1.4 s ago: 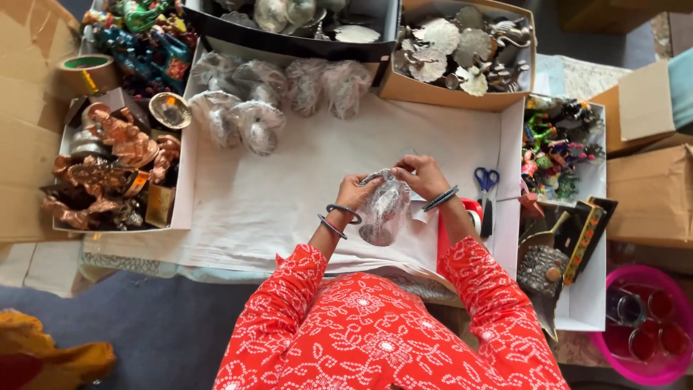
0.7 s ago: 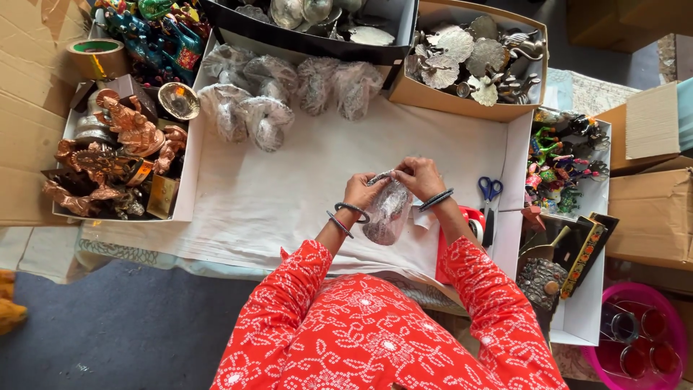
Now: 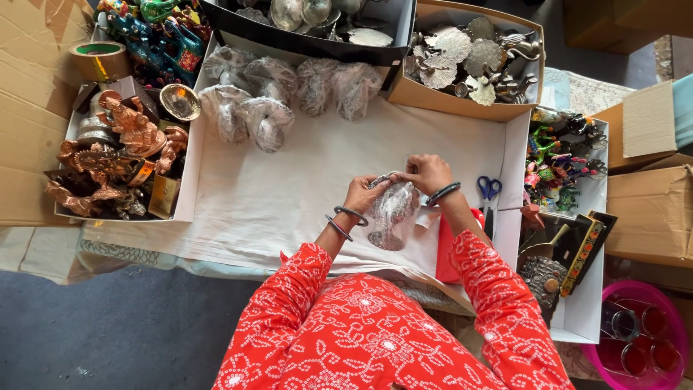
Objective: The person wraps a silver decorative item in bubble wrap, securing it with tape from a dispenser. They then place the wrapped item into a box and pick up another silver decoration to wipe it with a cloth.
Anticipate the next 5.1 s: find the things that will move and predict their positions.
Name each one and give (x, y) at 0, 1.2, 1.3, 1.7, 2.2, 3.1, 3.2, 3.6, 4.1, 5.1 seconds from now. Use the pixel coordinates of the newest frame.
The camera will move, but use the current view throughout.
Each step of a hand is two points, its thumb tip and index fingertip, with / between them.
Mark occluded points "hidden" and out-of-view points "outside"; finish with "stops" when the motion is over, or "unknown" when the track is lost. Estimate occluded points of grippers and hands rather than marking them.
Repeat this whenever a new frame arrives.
silver ornament in clear bubble wrap: (393, 210) (390, 207) (390, 204) (398, 196) (398, 197) (386, 203) (387, 208) (394, 215) (394, 214) (395, 202)
left hand: (390, 182)/(391, 183) (391, 180)/(391, 180) (389, 176)/(391, 175) (369, 169)/(381, 167) (372, 200)/(380, 189) (371, 199)/(378, 195) (374, 203)/(380, 199) (382, 211)/(390, 203) (387, 206)/(392, 201) (387, 195)/(389, 190)
right hand: (392, 180)/(412, 177) (427, 169)/(420, 167) (418, 184)/(411, 181) (419, 188)/(414, 181) (421, 188)/(416, 181) (416, 188)/(415, 165) (415, 184)/(416, 159) (397, 200)/(399, 186) (394, 197)/(399, 187) (477, 266)/(474, 266)

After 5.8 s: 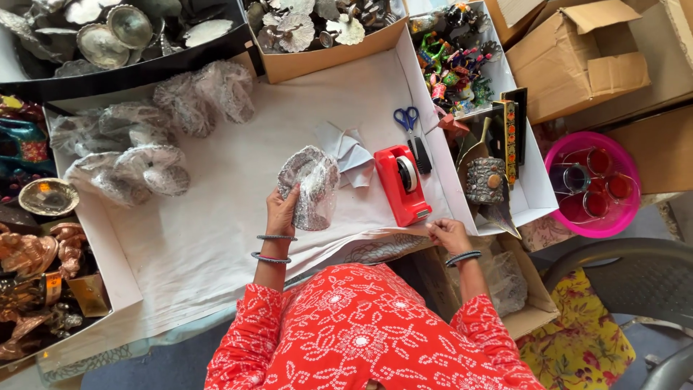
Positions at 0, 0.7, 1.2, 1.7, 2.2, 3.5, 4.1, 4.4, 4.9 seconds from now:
silver ornament in clear bubble wrap: (311, 187) (316, 195) (313, 208) (317, 209) (316, 210) (319, 203) (294, 188) (287, 192) (289, 201)
left hand: (298, 186)/(299, 179) (305, 192)/(307, 185) (308, 196)/(309, 191) (304, 200)/(303, 196) (309, 197)/(309, 192) (305, 199)/(309, 193) (276, 189)/(278, 179) (267, 196)/(272, 184) (271, 199)/(278, 188)
right hand: (428, 223)/(427, 226) (392, 189)/(393, 186) (300, 181)/(306, 174) (298, 180)/(310, 175) (304, 184)/(312, 175) (324, 158)/(320, 154) (316, 188)/(311, 181) (315, 178)/(312, 164) (306, 178)/(304, 164)

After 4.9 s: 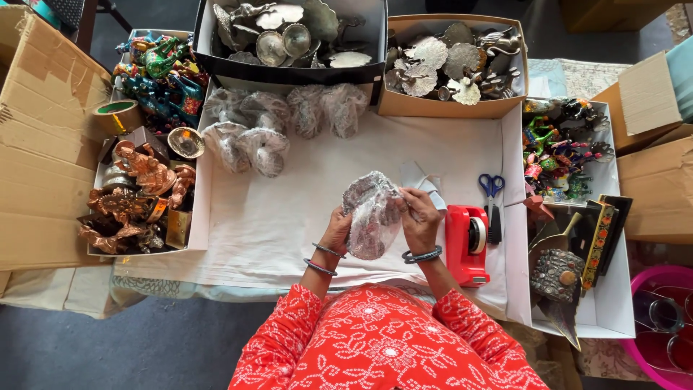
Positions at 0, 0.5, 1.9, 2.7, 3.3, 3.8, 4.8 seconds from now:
silver ornament in clear bubble wrap: (372, 214) (374, 216) (374, 218) (382, 217) (381, 212) (387, 213) (384, 222)
left hand: (357, 208)/(365, 201) (361, 211)/(368, 204) (371, 203)/(374, 198) (376, 202)/(378, 199) (379, 198)/(380, 196) (383, 198)/(384, 197) (384, 216)/(386, 210)
right hand: (397, 200)/(400, 188) (401, 203)/(399, 192) (378, 201)/(378, 193) (495, 249)/(496, 246) (480, 267)/(479, 269) (485, 290)/(482, 296) (398, 202)/(398, 206)

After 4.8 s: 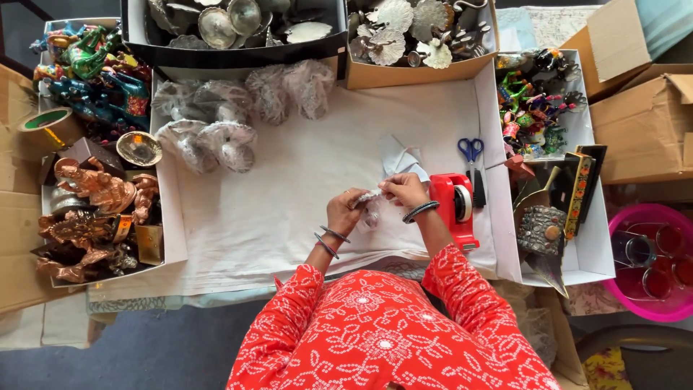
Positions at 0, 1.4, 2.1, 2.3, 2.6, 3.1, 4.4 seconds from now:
left hand: (368, 199)/(370, 193) (369, 202)/(376, 193) (369, 194)/(377, 185) (367, 191)/(373, 182) (365, 188)/(368, 176) (369, 188)/(367, 177) (365, 191)/(364, 188)
right hand: (381, 181)/(381, 185) (386, 200)/(389, 195) (377, 188)/(393, 186) (384, 190)/(393, 177) (454, 211)/(456, 207) (469, 230)/(470, 233) (423, 214)/(420, 214)

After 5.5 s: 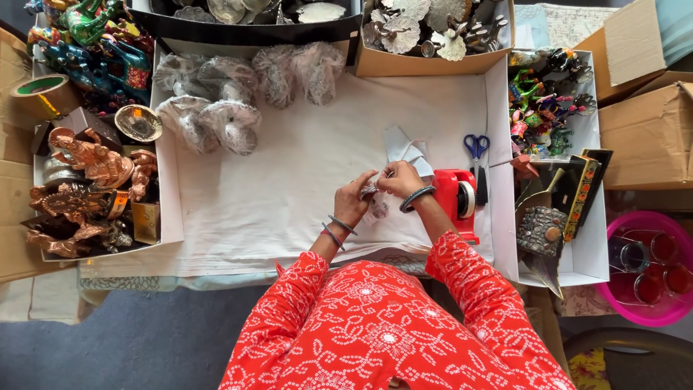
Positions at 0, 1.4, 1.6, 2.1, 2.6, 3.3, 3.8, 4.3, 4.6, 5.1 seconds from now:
left hand: (375, 191)/(375, 171) (371, 192)/(380, 181) (372, 193)/(380, 182) (374, 199)/(377, 183) (369, 193)/(372, 183) (384, 187)/(383, 181) (382, 193)/(381, 176) (375, 192)/(378, 179) (378, 200)/(372, 172) (374, 201)/(379, 188)
right hand: (379, 182)/(383, 183) (393, 191)/(399, 169) (386, 194)/(390, 175) (387, 188)/(387, 179) (406, 194)/(409, 174) (472, 230)/(475, 226) (491, 238)/(494, 233) (482, 230)/(482, 227) (477, 236)/(477, 234) (484, 249)/(482, 251)

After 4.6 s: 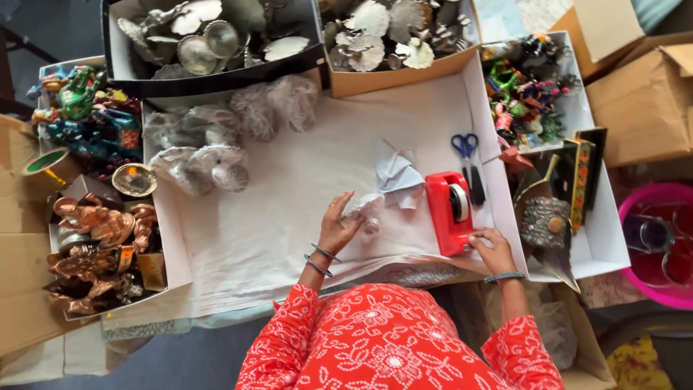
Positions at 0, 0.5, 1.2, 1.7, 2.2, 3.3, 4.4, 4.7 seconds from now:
silver ornament in clear bubble wrap: (366, 211) (367, 216) (365, 219) (371, 230) (371, 231) (375, 233) (366, 229) (362, 227)
left hand: (362, 217)/(352, 190) (359, 218)/(362, 205) (359, 223)/(358, 209) (366, 245)/(374, 229) (370, 249)/(379, 233) (373, 247)/(376, 234) (360, 244)/(363, 226) (347, 233)/(342, 212)
right hand: (470, 238)/(471, 235) (480, 250)/(478, 252) (472, 250)/(471, 255) (389, 226)/(391, 230) (383, 233)/(386, 230) (402, 242)/(417, 218) (379, 237)/(369, 212) (376, 229)/(369, 217)

